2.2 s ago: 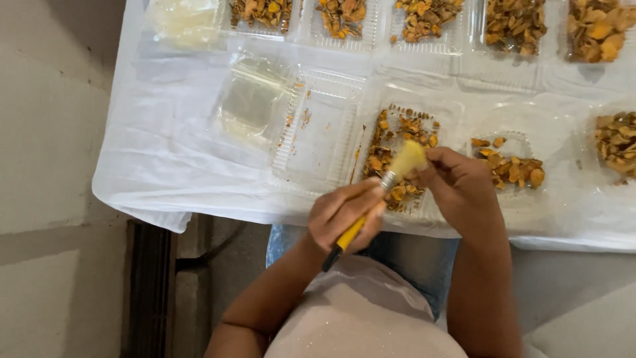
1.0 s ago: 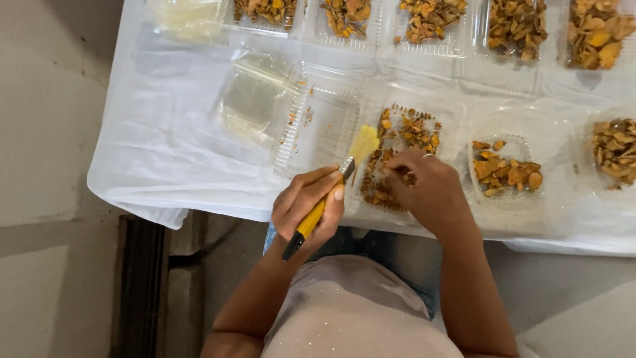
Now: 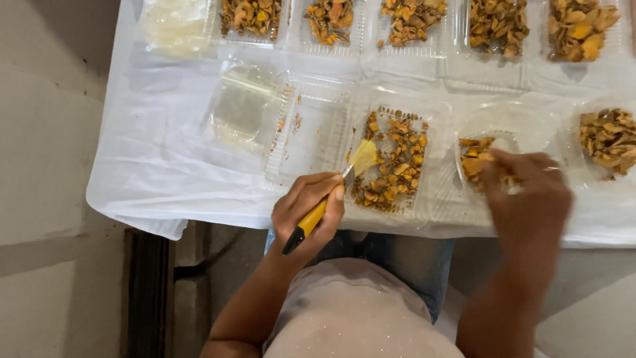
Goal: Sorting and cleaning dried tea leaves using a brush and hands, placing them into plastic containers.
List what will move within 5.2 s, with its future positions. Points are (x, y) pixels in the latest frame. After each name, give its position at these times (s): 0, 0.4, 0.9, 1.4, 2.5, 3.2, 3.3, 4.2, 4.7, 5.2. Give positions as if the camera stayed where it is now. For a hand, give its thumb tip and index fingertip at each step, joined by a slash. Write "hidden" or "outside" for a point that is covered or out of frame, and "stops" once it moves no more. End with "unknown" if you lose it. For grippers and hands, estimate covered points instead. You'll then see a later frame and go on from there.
yellow-handled paintbrush: (333, 194) (334, 196) (349, 200) (338, 192) (344, 201) (336, 199) (347, 205) (345, 195) (352, 206) (351, 198)
small dried orange piece: hidden hidden (411, 157) (487, 157) hidden hidden hidden hidden hidden hidden
small dried orange piece: hidden hidden hidden hidden hidden hidden hidden hidden (406, 165) (437, 168)
left hand: (341, 189)/(335, 182) (341, 189)/(342, 187) (354, 197)/(355, 191) (347, 189)/(344, 178) (352, 198)/(351, 190) (343, 194)/(344, 189) (351, 204)/(352, 198) (354, 190)/(352, 184) (356, 206)/(356, 199) (357, 193)/(356, 190)
right hand: (491, 167)/(497, 151) (402, 173)/(405, 167) (414, 165)/(420, 156) (488, 172)/(505, 162) (512, 164)/(523, 162) (394, 179)/(396, 166) (403, 173)/(404, 160) (413, 194)/(412, 184) (412, 172)/(415, 163) (442, 176)/(452, 169)

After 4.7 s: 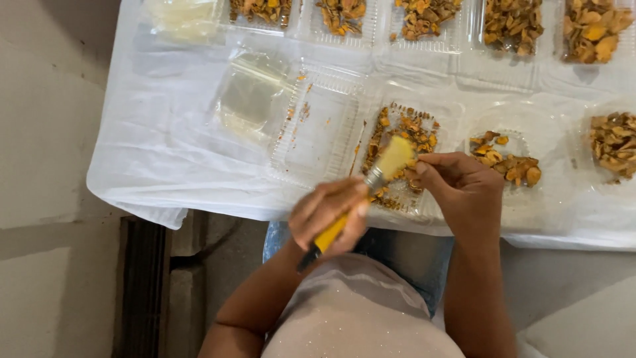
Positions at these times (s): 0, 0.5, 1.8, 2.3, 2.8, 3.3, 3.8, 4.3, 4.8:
yellow-handled paintbrush: (359, 200) (358, 192) (372, 196) (332, 184) (342, 192) (364, 198) (336, 184) (338, 185) (371, 192)
small dried orange piece: (413, 160) (445, 163) hidden hidden hidden hidden hidden hidden hidden
small dried orange piece: hidden hidden hidden hidden (398, 155) (423, 169) hidden hidden hidden
left hand: (363, 200)/(363, 192) (363, 187)/(363, 184) (376, 197)/(378, 190) (341, 178)/(337, 172) (349, 190)/(350, 183) (372, 194)/(374, 190) (343, 179)/(339, 171) (344, 178)/(344, 174) (372, 197)/(372, 187)
right hand: (419, 167)/(422, 158) (450, 171)/(460, 164) (434, 161)/(444, 151) (423, 157)/(424, 147) (400, 163)/(405, 156) (432, 173)/(441, 160) (429, 150)/(430, 136) (392, 152)/(399, 140) (406, 156)/(411, 140)

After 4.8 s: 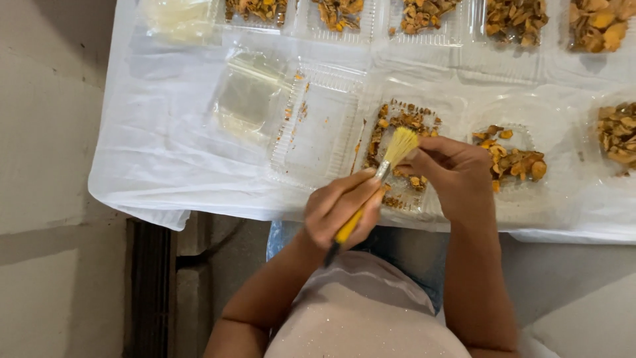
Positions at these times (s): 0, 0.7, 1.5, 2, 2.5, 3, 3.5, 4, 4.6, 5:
yellow-handled paintbrush: (372, 192) (378, 197) (338, 192) (383, 189) (355, 195) (370, 180) (370, 179) (374, 199) (355, 188) (355, 191)
small dried orange piece: hidden hidden hidden hidden hidden hidden hidden (421, 150) (518, 152) hidden
left hand: (372, 197)/(372, 188) (381, 199)/(382, 195) (345, 185)/(345, 180) (387, 192)/(387, 184) (365, 193)/(362, 186) (380, 177)/(374, 168) (381, 176)/(374, 166) (387, 195)/(384, 190) (363, 185)/(363, 178) (365, 187)/(360, 179)
right hand: (407, 156)/(413, 139) (429, 163)/(434, 149) (409, 130)/(412, 129) (429, 149)/(431, 135) (500, 151)/(512, 145) (455, 170)/(461, 153) (434, 154)/(434, 149) (428, 155)/(436, 143) (522, 160)/(536, 148) (396, 168)/(405, 152)

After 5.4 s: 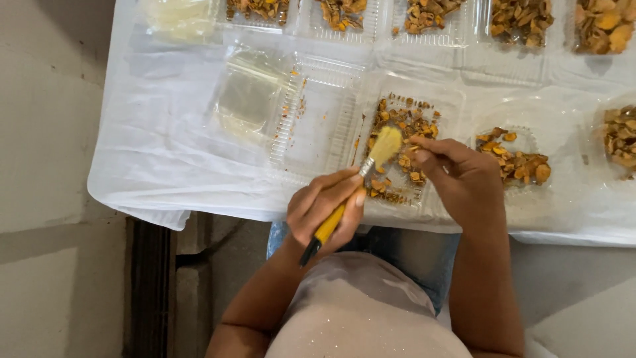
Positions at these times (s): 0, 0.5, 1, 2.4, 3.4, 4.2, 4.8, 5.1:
yellow-handled paintbrush: (353, 192) (371, 198) (347, 187) (355, 200) (356, 192) (364, 191) (337, 181) (354, 194)
small dried orange piece: (411, 148) (417, 153) (512, 150) hidden hidden hidden hidden hidden
small dried orange piece: hidden hidden hidden (408, 147) hidden (455, 149) hidden hidden
left hand: (359, 192)/(359, 183) (377, 201)/(376, 194) (354, 180)/(351, 173) (367, 199)/(365, 190) (363, 185)/(361, 179) (370, 193)/(371, 185) (344, 175)/(344, 170) (361, 193)/(361, 186)
right hand: (416, 156)/(417, 142) (423, 157)/(421, 151) (512, 155)/(525, 152) (419, 154)/(419, 143) (421, 170)/(428, 164) (465, 156)/(468, 154) (369, 172)/(377, 167) (404, 160)/(413, 152)

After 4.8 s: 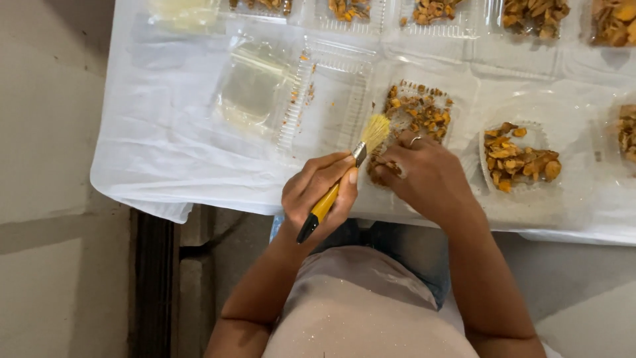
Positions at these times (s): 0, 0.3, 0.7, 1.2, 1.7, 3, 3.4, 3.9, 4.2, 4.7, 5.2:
yellow-handled paintbrush: (345, 176) (361, 189) (389, 195) (356, 177) (347, 178) (373, 197) (352, 209) (359, 194) (364, 194) (334, 181) (334, 185)
left hand: (352, 170)/(352, 165) (368, 188)/(369, 182) (385, 200)/(391, 191) (364, 173)/(359, 165) (355, 172)/(355, 169) (383, 194)/(381, 194) (363, 204)/(361, 194) (365, 190)/(365, 183) (370, 190)/(372, 183) (343, 175)/(337, 167) (339, 179)/(340, 174)
right hand: (377, 167)/(385, 163) (413, 155)/(422, 147) (430, 156)/(439, 146) (486, 156)/(493, 142) (402, 145)/(405, 138) (499, 144)/(511, 127) (391, 135)/(401, 117) (416, 141)/(425, 125) (438, 147)/(456, 140) (509, 158)/(514, 137) (394, 148)/(394, 131)

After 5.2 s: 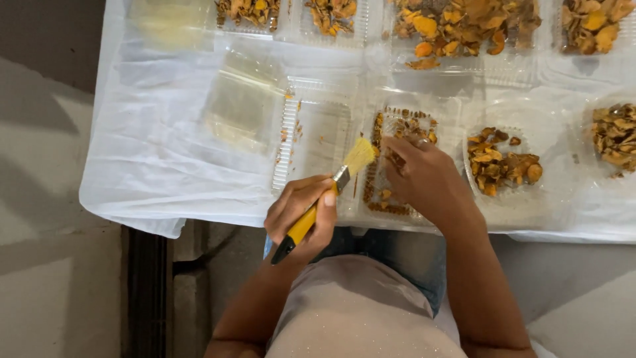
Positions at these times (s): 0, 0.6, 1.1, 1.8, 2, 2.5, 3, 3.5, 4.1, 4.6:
yellow-handled paintbrush: (325, 198) (369, 205) (343, 190) (341, 196) (342, 200) (359, 209) (341, 191) (328, 195) (376, 207) (359, 190)
left hand: (329, 192)/(330, 187) (377, 202)/(377, 195) (350, 183)/(344, 176) (348, 190)/(347, 189) (349, 192)/(347, 190) (369, 210)/(370, 203) (348, 186)/(343, 179) (334, 188)/(333, 184) (379, 204)/(379, 202) (366, 186)/(363, 179)
right hand: (383, 158)/(382, 141) (423, 157)/(427, 146) (459, 159)/(466, 147) (394, 177)/(391, 173) (400, 164)/(394, 160) (427, 154)/(431, 146) (520, 164)/(518, 148) (376, 153)/(379, 151) (430, 168)/(431, 156) (430, 182)/(438, 152)

